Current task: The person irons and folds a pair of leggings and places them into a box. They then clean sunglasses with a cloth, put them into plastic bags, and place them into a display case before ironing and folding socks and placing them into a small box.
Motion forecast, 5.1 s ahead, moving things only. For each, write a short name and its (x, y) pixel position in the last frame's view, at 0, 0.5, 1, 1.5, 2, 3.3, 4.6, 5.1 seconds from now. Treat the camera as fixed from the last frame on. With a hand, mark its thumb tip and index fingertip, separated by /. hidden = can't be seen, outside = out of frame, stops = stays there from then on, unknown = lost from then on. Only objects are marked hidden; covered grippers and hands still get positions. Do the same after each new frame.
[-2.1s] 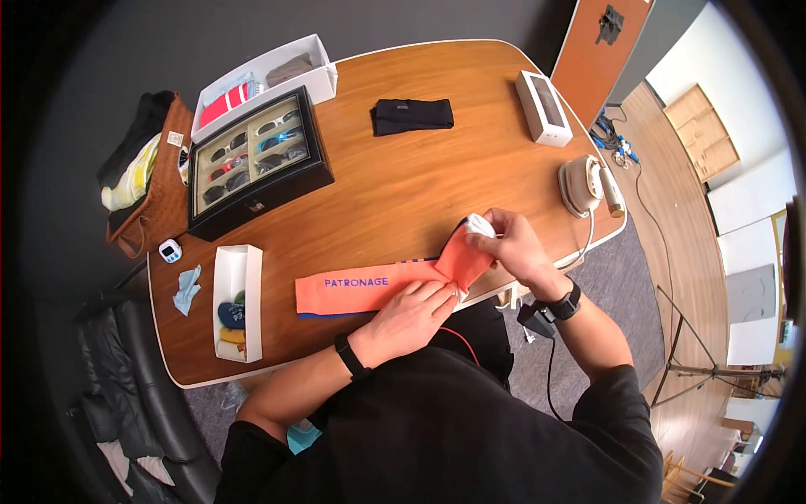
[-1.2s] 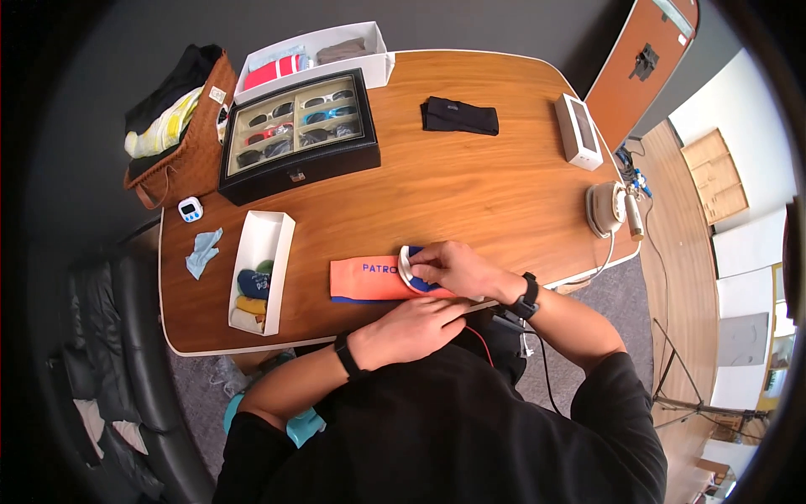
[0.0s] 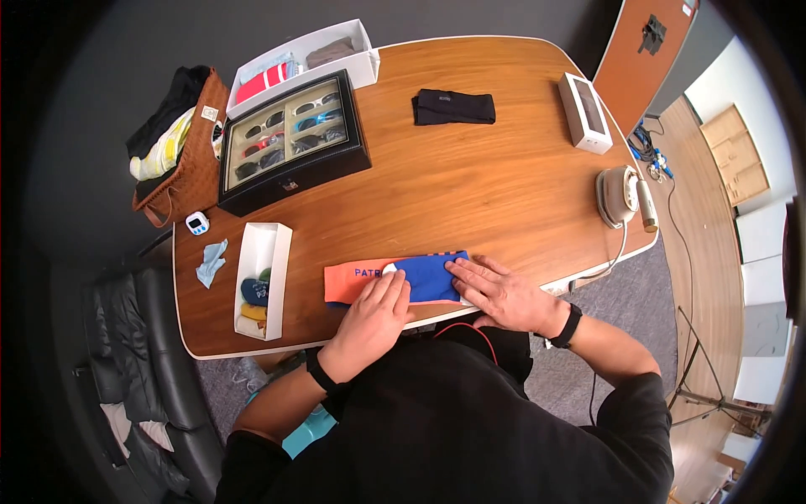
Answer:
orange and blue socks: (409, 276) (427, 248) (413, 269) (410, 273) (400, 222) (399, 223) (401, 266) (397, 260)
left hand: (408, 315)/(406, 282) (431, 333)/(441, 280) (408, 326)/(419, 303) (411, 317)/(416, 301) (390, 206)/(394, 207) (387, 227)/(369, 201) (382, 320)/(389, 286) (391, 306)/(400, 286)
right hand: (479, 324)/(458, 283) (463, 324)/(443, 304) (455, 334)/(423, 299) (445, 312)/(416, 285) (412, 234)/(422, 229) (402, 223)/(420, 205) (439, 280)/(422, 254) (432, 312)/(413, 279)

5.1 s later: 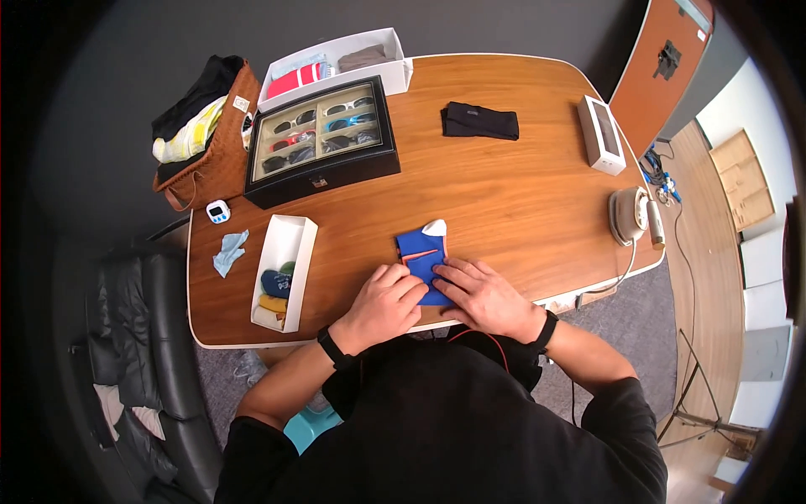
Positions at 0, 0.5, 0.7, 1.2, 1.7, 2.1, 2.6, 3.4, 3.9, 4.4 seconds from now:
orange and blue socks: (423, 262) (421, 261) (421, 259) (422, 256) (414, 237) (419, 231) (422, 236) (271, 231) (273, 246) (275, 258)
left hand: (414, 306)/(424, 287) (416, 296)/(416, 277) (415, 276)/(412, 256) (418, 286)/(413, 257) (412, 247)/(407, 238) (411, 248)/(405, 215) (409, 245)/(405, 225) (293, 332)/(253, 276) (299, 322)/(253, 279) (302, 323)/(254, 280)
right hand: (452, 314)/(438, 281) (442, 291)/(435, 270) (434, 273)/(433, 254) (432, 257)/(436, 240) (421, 244)/(418, 226) (418, 228)/(418, 219) (428, 244)/(417, 218) (281, 246)/(276, 223) (284, 252)/(279, 235) (280, 275)/(286, 251)

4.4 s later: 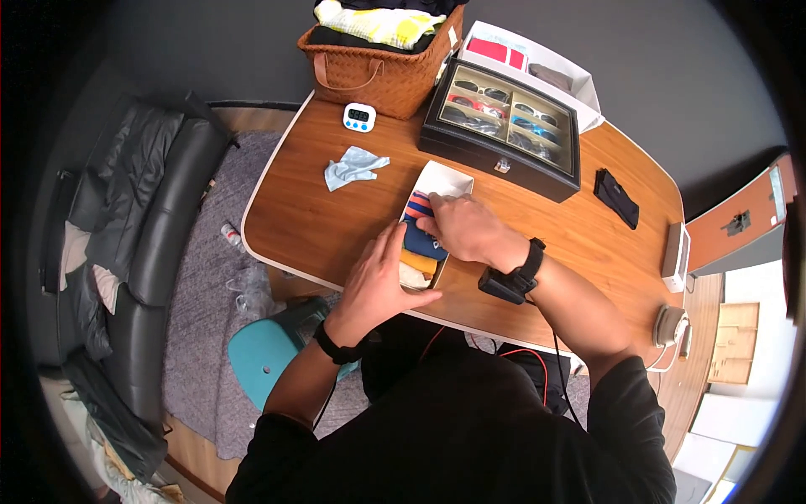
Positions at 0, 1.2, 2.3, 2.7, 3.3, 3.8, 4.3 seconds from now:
orange and blue socks: (419, 208) (481, 208) stops
black socks: (617, 198) (617, 198) (587, 273) (604, 299) (595, 294) (589, 301) (601, 302)
small white sock box: (429, 228) (458, 220) (473, 220) stops
left hand: (433, 293)/(400, 221) (430, 271)/(432, 208) (607, 261)/(615, 248) (642, 256)/(647, 246) (570, 233)/(578, 217) (527, 275)/(530, 257) (516, 331)/(535, 299)
right hand: (425, 230)/(440, 210) (566, 227)/(566, 217) (616, 253)/(612, 250) (620, 275)/(613, 268) (612, 317)/(605, 315) (622, 303)/(625, 295) (686, 327)/(684, 334)

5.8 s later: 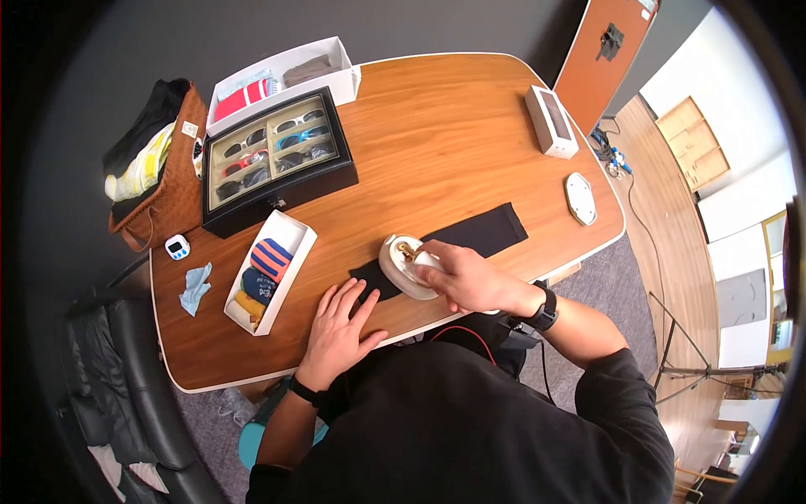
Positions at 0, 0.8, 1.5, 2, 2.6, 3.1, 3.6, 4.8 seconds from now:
black socks: (443, 247) (443, 247) (443, 247) (443, 247) (443, 247) (443, 247) (443, 247) (396, 265)
small beige iron: (412, 266) (455, 245) (492, 236) (511, 226) (521, 220) (594, 195) stops
right hand: (417, 269)/(419, 262) (468, 247)/(467, 251) (506, 234)/(501, 239) (523, 225)/(517, 227) (536, 213)/(530, 217) (606, 184)/(599, 195) (603, 180)/(610, 177) (415, 242)/(432, 240)

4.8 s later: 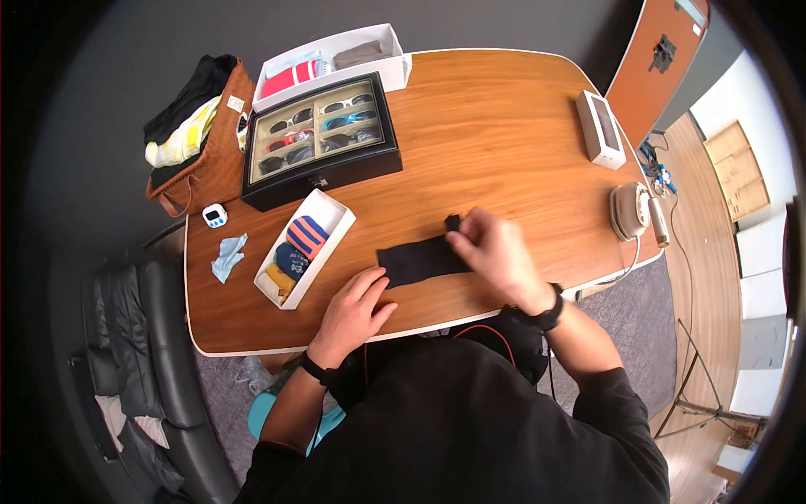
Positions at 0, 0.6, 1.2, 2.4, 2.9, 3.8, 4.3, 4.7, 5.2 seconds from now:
left hand: (392, 306)/(386, 281) (386, 306)/(379, 284) (396, 273)/(379, 246) (429, 315)/(435, 300) (416, 284)/(412, 263) (418, 295)/(419, 275) (417, 277)/(407, 271) (413, 271)/(401, 249) (409, 261)/(401, 255)
right hand: (453, 236)/(469, 236) (400, 261)/(398, 251) (457, 274)/(455, 255) (447, 319)/(442, 293) (439, 276)/(440, 266) (442, 297)/(436, 271) (436, 271)/(439, 258) (431, 261)/(441, 246) (428, 253)/(436, 244)

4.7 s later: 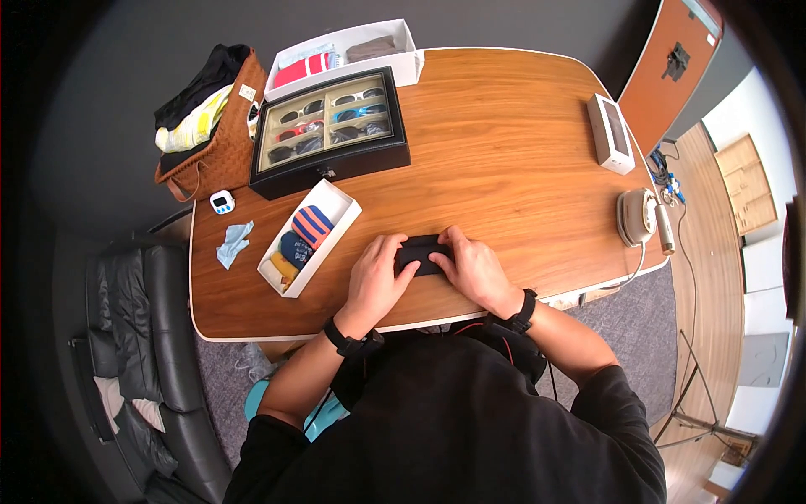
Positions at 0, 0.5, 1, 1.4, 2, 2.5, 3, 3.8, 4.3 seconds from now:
black socks: (422, 255) (419, 252) (420, 248) (423, 252) (373, 218) (325, 190) (328, 202) (419, 247) (419, 247)
small white sock box: (310, 238) (310, 238) (310, 238) (310, 238) (310, 238) (306, 238) (312, 237) (380, 265) (467, 234)
white box lid with window: (612, 132) (612, 132) (612, 132) (612, 132) (612, 132) (612, 132) (612, 132) (612, 132) (560, 73)
left hand: (416, 264)/(404, 242) (412, 255)/(405, 248) (414, 245)/(407, 234) (409, 260)/(407, 247) (321, 258)/(302, 231) (308, 271)/(268, 248) (308, 274)/(270, 249) (348, 308)/(328, 246) (423, 259)/(419, 190)
right hand: (434, 256)/(445, 241) (431, 248)/(440, 239) (426, 232)/(435, 226) (422, 261)/(419, 236) (371, 229)/(375, 213) (332, 202)/(331, 187) (336, 210)/(343, 214) (569, 133)/(601, 124) (572, 123)/(588, 100)

